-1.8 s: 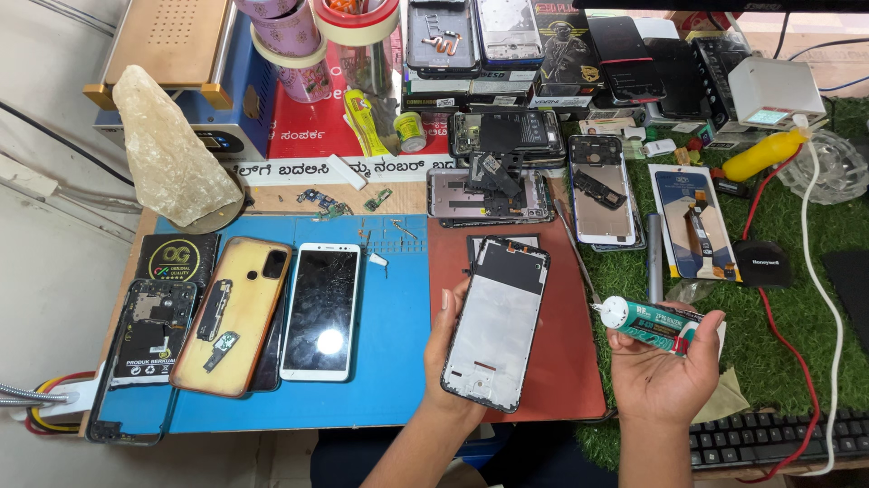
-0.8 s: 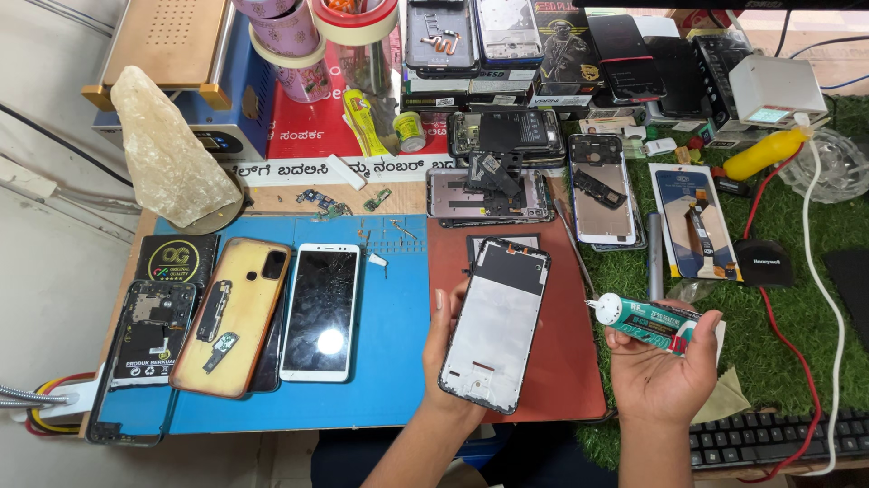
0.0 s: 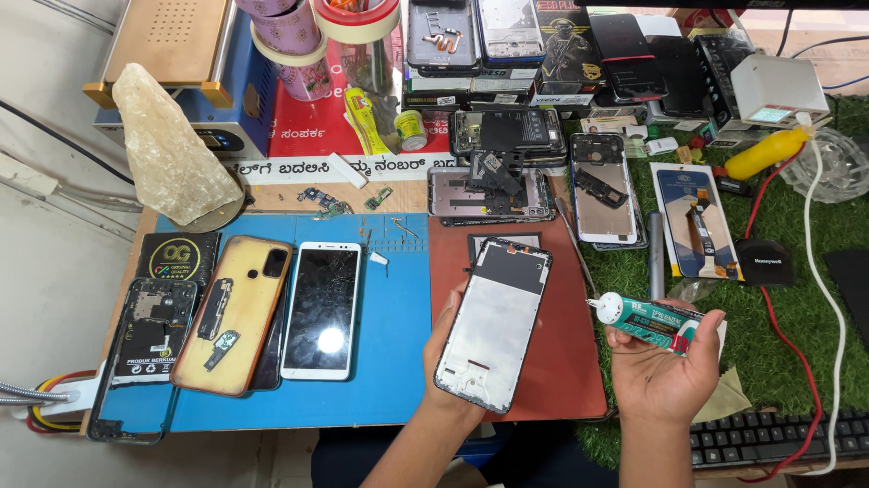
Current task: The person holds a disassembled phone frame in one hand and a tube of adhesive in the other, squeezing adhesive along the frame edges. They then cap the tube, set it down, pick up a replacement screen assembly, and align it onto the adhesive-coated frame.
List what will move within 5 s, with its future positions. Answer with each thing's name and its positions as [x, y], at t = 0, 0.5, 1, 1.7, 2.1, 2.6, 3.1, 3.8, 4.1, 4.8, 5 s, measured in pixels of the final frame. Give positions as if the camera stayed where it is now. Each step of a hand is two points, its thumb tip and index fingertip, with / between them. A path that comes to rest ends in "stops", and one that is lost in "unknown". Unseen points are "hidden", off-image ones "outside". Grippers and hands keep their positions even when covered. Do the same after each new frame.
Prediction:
black and silver phone frame: [494, 325] [510, 314] [514, 298] [505, 299] stops
teal adhesive tube: [656, 324] [655, 321] [646, 316] [633, 312] [636, 312] [637, 310] [637, 316] [645, 314] [650, 308] [567, 326] [572, 326]
small white nozzle cap: [377, 258] [377, 258] [377, 258] [377, 258] [377, 258] [377, 258] [377, 258] [426, 318] [439, 336] [462, 315] [470, 318]
left hand: [454, 292]/[494, 272] [465, 297]/[491, 273] [465, 283]/[496, 266] [468, 291]/[468, 263] [465, 312]/[465, 271] [353, 257]/[359, 235] [348, 268]/[360, 254] [425, 335]/[428, 309] [449, 343]/[449, 327] [465, 321]/[462, 306] [473, 324]/[471, 311]
right hand: [726, 318]/[668, 320] [726, 316]/[666, 318] [714, 311]/[659, 308] [699, 310]/[649, 307] [703, 310]/[651, 311] [701, 307]/[652, 310] [701, 311]/[651, 313] [709, 312]/[659, 312] [705, 304]/[662, 307] [596, 314]/[575, 308] [599, 311]/[577, 306]

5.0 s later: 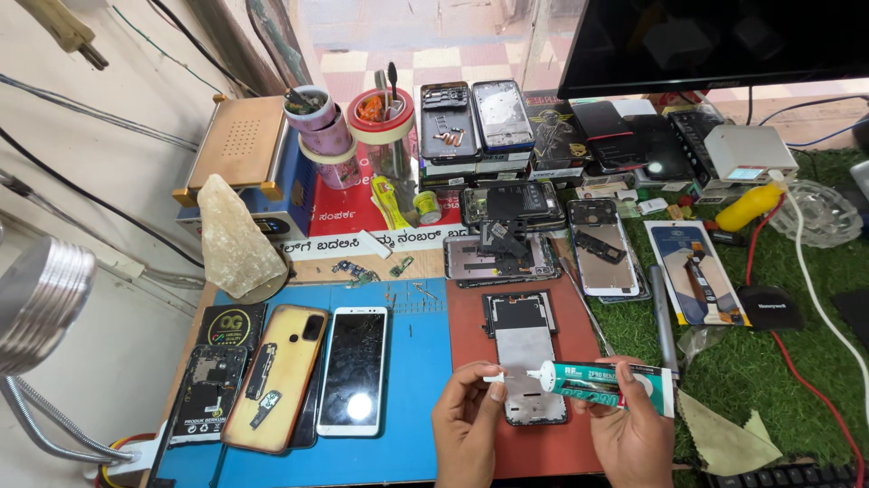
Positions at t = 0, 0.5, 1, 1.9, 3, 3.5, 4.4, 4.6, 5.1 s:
teal adhesive tube: [604, 385] [596, 376] [594, 372] [601, 388] [601, 390] [599, 383] [589, 389] stops
small white nozzle cap: [494, 378] [497, 371] [494, 366] [498, 381] [498, 382] [497, 379] [513, 387] stops
left hand: [499, 386]/[496, 373] [503, 379]/[499, 364] [499, 375]/[495, 360] [502, 389]/[499, 376] [502, 390]/[499, 376] [498, 384]/[500, 372] [515, 395]/[510, 378] [508, 397]/[505, 370] [505, 396]/[506, 382]
right hand: [631, 368]/[607, 363] [621, 358]/[596, 356] [620, 356]/[592, 352] [626, 368]/[602, 366] [628, 371]/[601, 366] [624, 367]/[606, 360] [607, 373]/[594, 366] stops

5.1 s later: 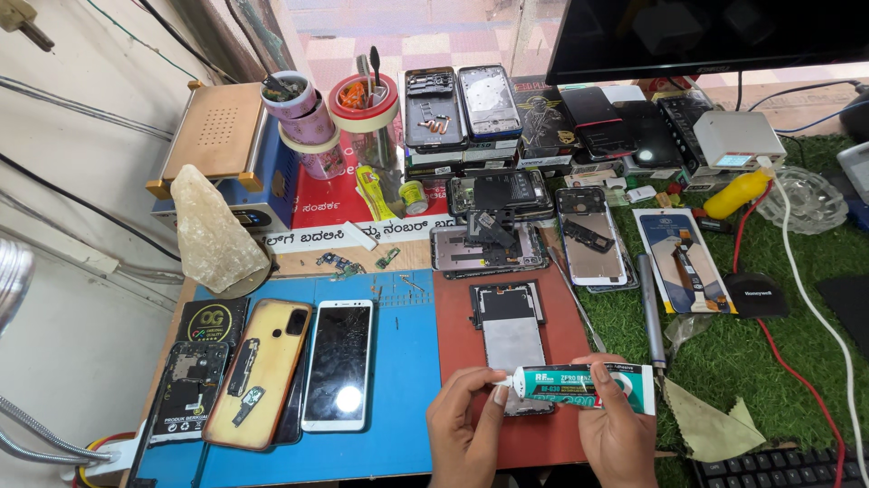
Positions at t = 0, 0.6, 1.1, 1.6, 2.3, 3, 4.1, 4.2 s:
left hand: [500, 390]/[501, 375] [500, 397]/[486, 373] [493, 391]/[470, 368] [495, 398]/[490, 380] [507, 403]/[504, 378] [504, 405]/[502, 383] stops

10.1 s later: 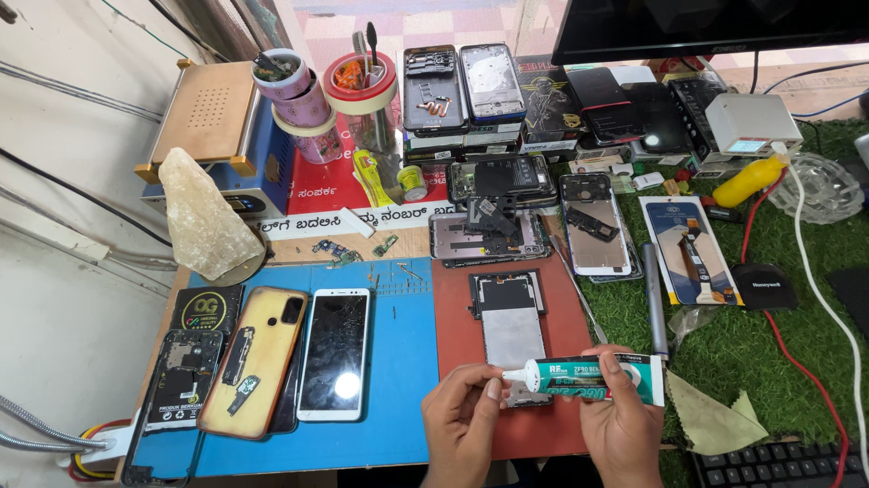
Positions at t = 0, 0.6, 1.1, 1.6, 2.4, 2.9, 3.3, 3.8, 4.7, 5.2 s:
small white nozzle cap: [513, 375] [517, 374] [518, 373] [520, 373] [521, 374] [521, 374] [517, 379] [514, 387] stops
left hand: [494, 383]/[500, 374] [498, 389]/[502, 384] [493, 391]/[496, 383] [497, 386]/[485, 385] [500, 390]/[490, 390] [502, 388]/[493, 382] [507, 389]/[507, 368] [499, 392]/[507, 381] stops

